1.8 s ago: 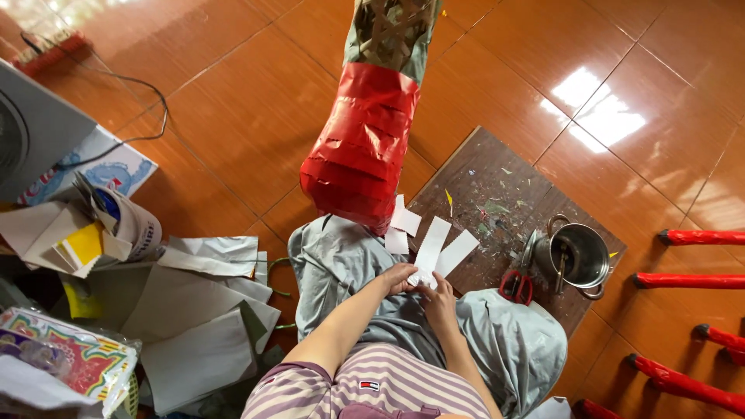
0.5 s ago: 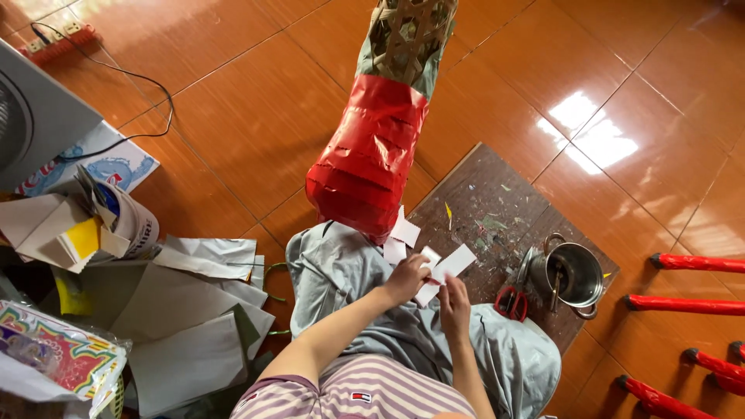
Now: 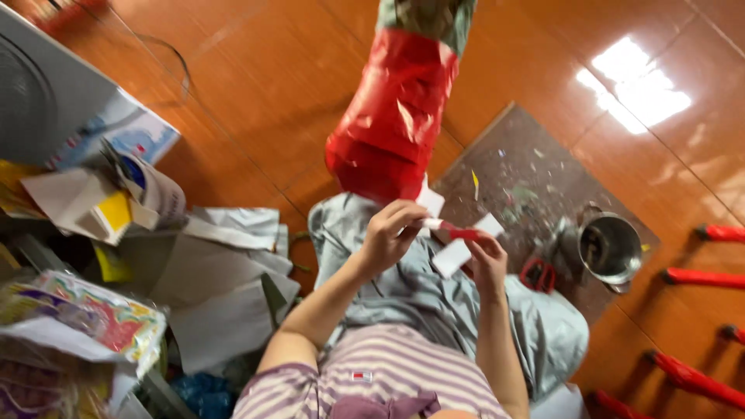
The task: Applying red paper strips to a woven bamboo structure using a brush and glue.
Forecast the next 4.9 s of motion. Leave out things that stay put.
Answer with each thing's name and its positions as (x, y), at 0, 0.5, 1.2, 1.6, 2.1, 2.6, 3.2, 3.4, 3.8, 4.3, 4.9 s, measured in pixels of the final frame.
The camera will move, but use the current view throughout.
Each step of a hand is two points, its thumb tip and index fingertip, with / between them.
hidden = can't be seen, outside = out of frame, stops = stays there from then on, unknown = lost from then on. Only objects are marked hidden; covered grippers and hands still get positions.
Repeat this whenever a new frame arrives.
woven bamboo horse frame with red paper: (396, 87) (396, 87) (396, 87) (396, 87) (412, 64) (418, 58) (439, 67) stops
red paper strip with white back: (448, 229) (424, 189) (420, 54) (420, 58) (424, 43) (417, 45) (415, 21) (414, 12) outside stops
red paper strip with white back: (466, 247) (466, 247) (466, 247) (466, 247) (466, 247) (466, 247) (466, 247) (466, 247) (509, 208) (484, 182) (469, 175)
wooden glue brush: (585, 256) (585, 256) (585, 256) (585, 256) (585, 256) (585, 256) (585, 256) (585, 256) (595, 223) (538, 230) (471, 196)
left hand: (419, 224)/(425, 213) (391, 161)/(395, 154) (352, 3)/(362, 26) (375, 13)/(376, 36) (358, 5)/outside (365, 23)/(385, 14) (433, 151)/(442, 139) (442, 225)/(444, 215) (437, 236)/(431, 224) (436, 224)/(439, 221) (437, 230)/(443, 230)
right hand: (469, 240)/(470, 234) (459, 212)/(456, 203) (485, 57)/(487, 46) (480, 53)/(497, 38) (480, 65)/(488, 36) (458, 71)/(462, 43) (465, 197)/(461, 190) (548, 218)/(561, 211) (575, 245)/(583, 243) (524, 258)/(527, 245) (468, 238)/(476, 218)

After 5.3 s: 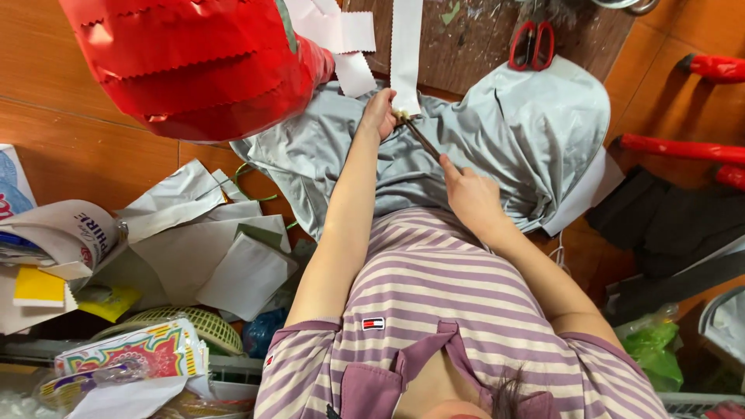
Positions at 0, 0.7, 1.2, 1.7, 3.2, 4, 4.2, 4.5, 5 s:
red paper strip with white back: (406, 52) (420, 52) (421, 53) (414, 102) hidden hidden hidden hidden hidden
wooden glue brush: (423, 140) (456, 44) (488, 18) outside outside stops
left hand: (394, 89)/(403, 87) (394, 90)/(407, 89) (393, 91)/(405, 89) (395, 98)/(412, 96) outside outside outside outside outside
right hand: (449, 176)/(443, 156) (466, 97)/(464, 67) (482, 55)/(485, 36) (612, 7)/outside outside outside outside outside outside

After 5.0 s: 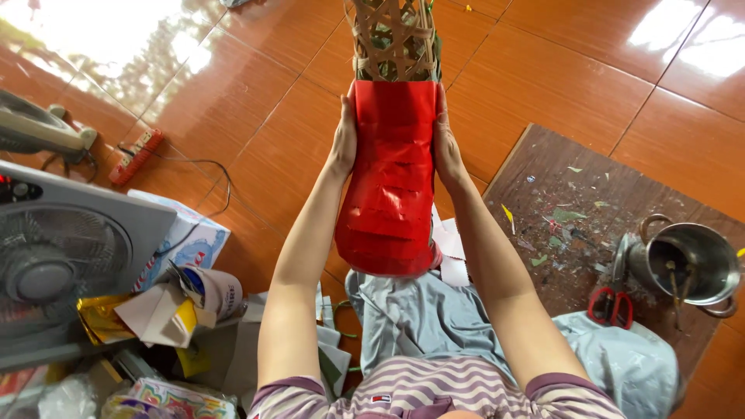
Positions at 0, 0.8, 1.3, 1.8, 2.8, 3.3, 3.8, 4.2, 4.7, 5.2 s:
woven bamboo horse frame with red paper: (393, 130) (389, 137) (424, 110) (413, 144) (402, 148) (391, 118) (384, 115) (390, 138) (400, 189) (398, 215)
left hand: (341, 95)/(360, 76) (386, 51)/(339, 29) unknown
right hand: (441, 110)/(442, 84) (492, 272)/(481, 269) (461, 152)/(488, 107) (433, 176)/(430, 158) (450, 185)/(469, 143) unknown

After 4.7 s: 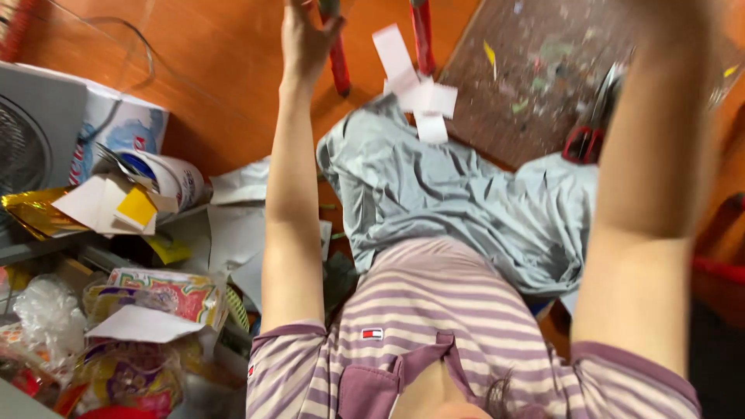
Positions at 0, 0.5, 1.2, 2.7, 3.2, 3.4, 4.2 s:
woven bamboo horse frame with red paper: (375, 23) (375, 63) stops
red paper strip with white back: (430, 126) (438, 125) (448, 166) (434, 89) (417, 101) (402, 100) (402, 100)
left hand: (340, 16)/outside (455, 152)/(457, 111) (447, 157)/(448, 146) (406, 215)/(421, 198) (397, 214)/(413, 196) (402, 219)/(418, 202) (401, 153)/(401, 151)
right hand: (537, 41)/(518, 16) (472, 187)/(467, 176) (449, 175)/(457, 143) (440, 97)/(444, 66) (423, 143)/(421, 131) (437, 164)/(437, 154) (512, 218)/(520, 203)

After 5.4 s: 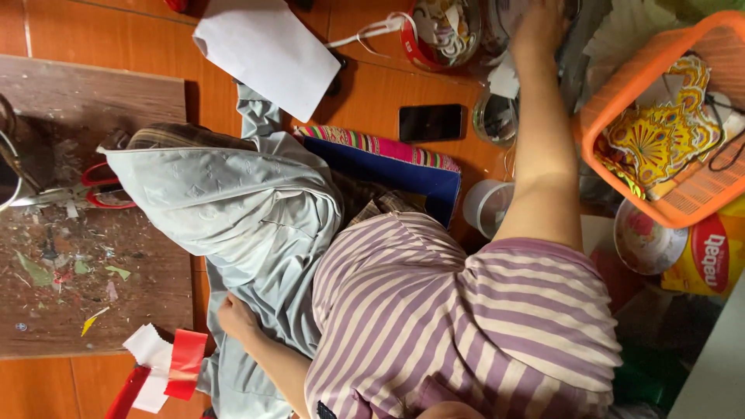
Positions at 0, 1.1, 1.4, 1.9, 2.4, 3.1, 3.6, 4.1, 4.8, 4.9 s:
left hand: (228, 290)/(235, 298) (224, 287)/(231, 296) (230, 283)/(234, 289) (229, 281)/(235, 289) (229, 281)/(235, 289) (231, 275)/(238, 283) (231, 272)/(239, 282) (237, 267)/(245, 275) (243, 262)/(250, 270) (243, 258)/(250, 267)

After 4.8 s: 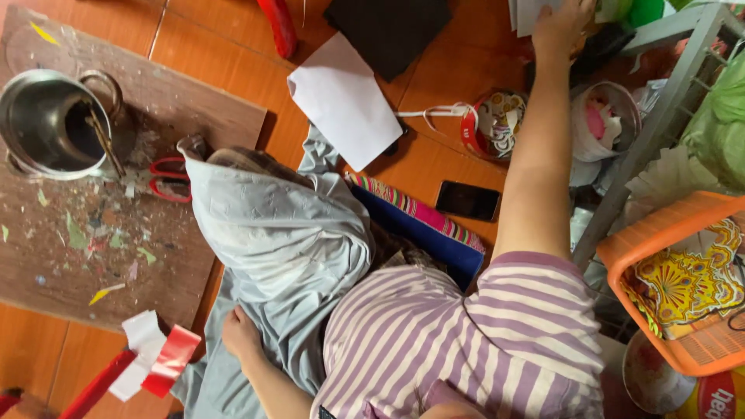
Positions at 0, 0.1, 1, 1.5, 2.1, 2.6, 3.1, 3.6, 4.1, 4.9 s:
woven bamboo horse frame with red paper: (95, 386) (95, 386) (95, 386) (95, 386) outside outside outside outside outside outside
red paper strip with white back: (170, 361) (170, 361) (170, 361) (170, 361) (170, 361) (170, 361) (170, 361) (170, 361) (149, 359) (128, 360)
left hand: (238, 303)/(243, 311) (239, 299)/(244, 307) (247, 273)/(238, 269) (170, 346)/(162, 343) outside outside outside outside (141, 367)/(131, 373) (146, 334)/(123, 331)

